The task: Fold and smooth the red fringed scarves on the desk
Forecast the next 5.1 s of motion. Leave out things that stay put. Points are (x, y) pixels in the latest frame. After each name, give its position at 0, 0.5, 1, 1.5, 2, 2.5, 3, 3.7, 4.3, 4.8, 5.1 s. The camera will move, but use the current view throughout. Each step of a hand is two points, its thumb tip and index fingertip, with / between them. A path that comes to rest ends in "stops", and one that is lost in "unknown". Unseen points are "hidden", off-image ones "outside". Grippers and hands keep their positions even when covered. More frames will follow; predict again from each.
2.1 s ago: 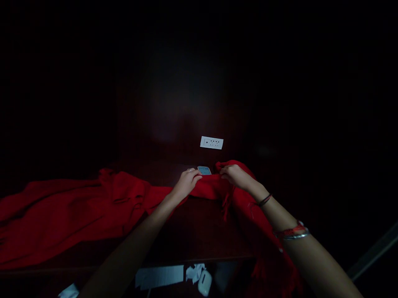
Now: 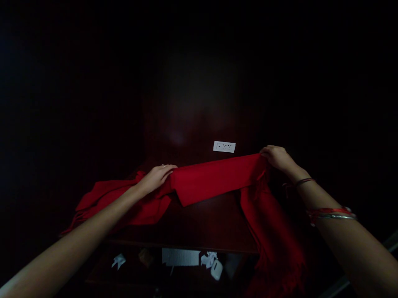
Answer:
red fringed scarf: (190, 183) (191, 170) (187, 171) (196, 178) (200, 152) (196, 197) (196, 202) (199, 203) (186, 199) (175, 194) (177, 196)
left hand: (172, 174)/(180, 170) (176, 159)/(176, 158) (169, 153)/(169, 155) (187, 161)/(184, 161) (192, 149)/(191, 148) (184, 214)/(186, 213) (192, 197)/(189, 187) (204, 207)/(202, 195) (179, 205)/(179, 189) (130, 187)/(141, 180) (155, 207)/(162, 188)
right hand: (263, 155)/(259, 157) (262, 143)/(259, 143) (263, 149)/(260, 150) (285, 167)/(282, 168) (283, 153)/(280, 151) (286, 221)/(279, 224) (245, 193)/(244, 182) (223, 213)/(219, 199) (208, 218)/(208, 206) (214, 214)/(214, 205) (216, 212)/(216, 205)

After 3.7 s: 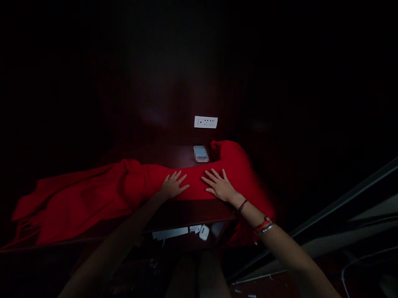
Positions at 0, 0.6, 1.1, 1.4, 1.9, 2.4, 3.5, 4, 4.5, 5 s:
red fringed scarf: (183, 184) (169, 182) (156, 179) (158, 181) (165, 180) (166, 176) (171, 176) (171, 180) (169, 184) (175, 182)
left hand: (189, 187)/(186, 176) (162, 190)/(159, 173) (96, 179)/(111, 170) (133, 196)/(140, 175) (150, 175)/(155, 174) (172, 196)/(181, 185) (167, 186)/(172, 187) (157, 190)/(163, 191) unknown
right hand: (208, 190)/(203, 178) (193, 197)/(192, 186) (199, 192)/(199, 184) (201, 190)/(201, 183) (196, 195)/(194, 187) (201, 189)/(197, 188) (200, 191)/(198, 188) (201, 192)/(200, 193) (204, 198)/(197, 193) (206, 198)/(199, 192)

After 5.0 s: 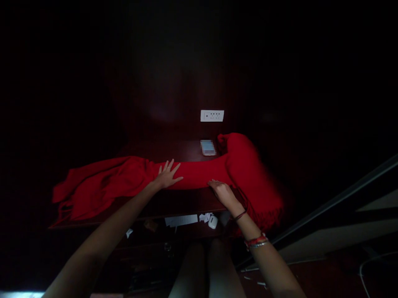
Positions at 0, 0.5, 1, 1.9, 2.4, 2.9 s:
red fringed scarf: (184, 175) (180, 176) (181, 175) (183, 174) (196, 163) (190, 173)
left hand: (183, 179)/(181, 167) (193, 176)/(196, 169) (194, 178)/(200, 172) (194, 163)/(192, 163) (227, 133)/(225, 129) (250, 149)/(254, 146)
right hand: (214, 189)/(207, 184) (215, 191)/(204, 186) (208, 191)/(197, 186) (208, 184)/(205, 181) (249, 163)/(242, 158) (269, 174)/(262, 173)

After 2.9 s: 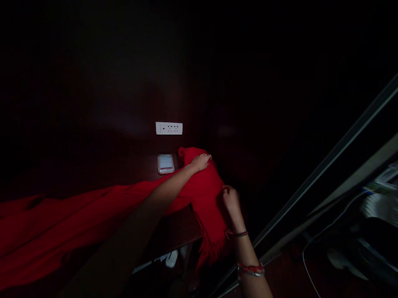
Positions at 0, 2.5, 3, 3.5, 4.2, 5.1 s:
red fringed scarf: (137, 201) (110, 212) (111, 210) (108, 214) (108, 215) (119, 215)
right hand: (226, 189)/(220, 188) (158, 216)/(152, 215) (158, 216)/(153, 215) (157, 217)/(151, 215) (179, 197)/(171, 192) (183, 210)/(176, 204)

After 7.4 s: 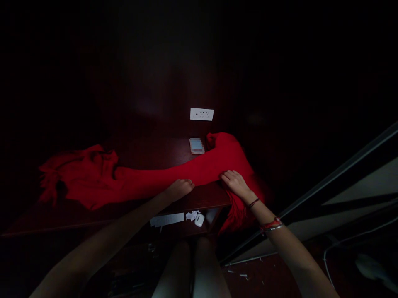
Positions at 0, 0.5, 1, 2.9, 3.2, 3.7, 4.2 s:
red fringed scarf: (165, 180) (165, 180) (166, 178) (159, 179) (161, 168) (161, 178) (162, 178)
left hand: (189, 187)/(191, 189) (187, 190)/(193, 189) (191, 189)/(195, 186) (109, 168)/(102, 165) (126, 152)/(127, 145) (129, 182)/(147, 172) (148, 189)/(157, 169)
right hand: (225, 179)/(221, 177) (214, 184)/(210, 183) (215, 182)/(214, 182) (209, 185)/(205, 182) stops

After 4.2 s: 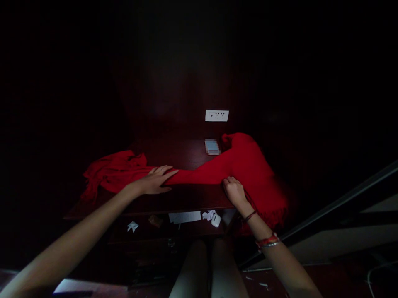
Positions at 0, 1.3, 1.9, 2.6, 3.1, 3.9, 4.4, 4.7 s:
red fringed scarf: (180, 177) (178, 188) (179, 189) (179, 183) (179, 183) (179, 184) (178, 187) (180, 188)
left hand: (168, 186)/(177, 169) (164, 196)/(174, 194) (185, 183)/(189, 171) (174, 197)/(185, 193) (177, 199)/(181, 198) (191, 169)/(193, 167) (189, 174)/(192, 174) (189, 175)/(191, 177)
right hand: (225, 183)/(224, 183) (209, 194)/(206, 192) (204, 199)/(197, 194) (199, 198)/(195, 195) (196, 197)/(196, 197) (210, 189)/(206, 186) (211, 192)/(206, 187) (212, 192)/(206, 188)

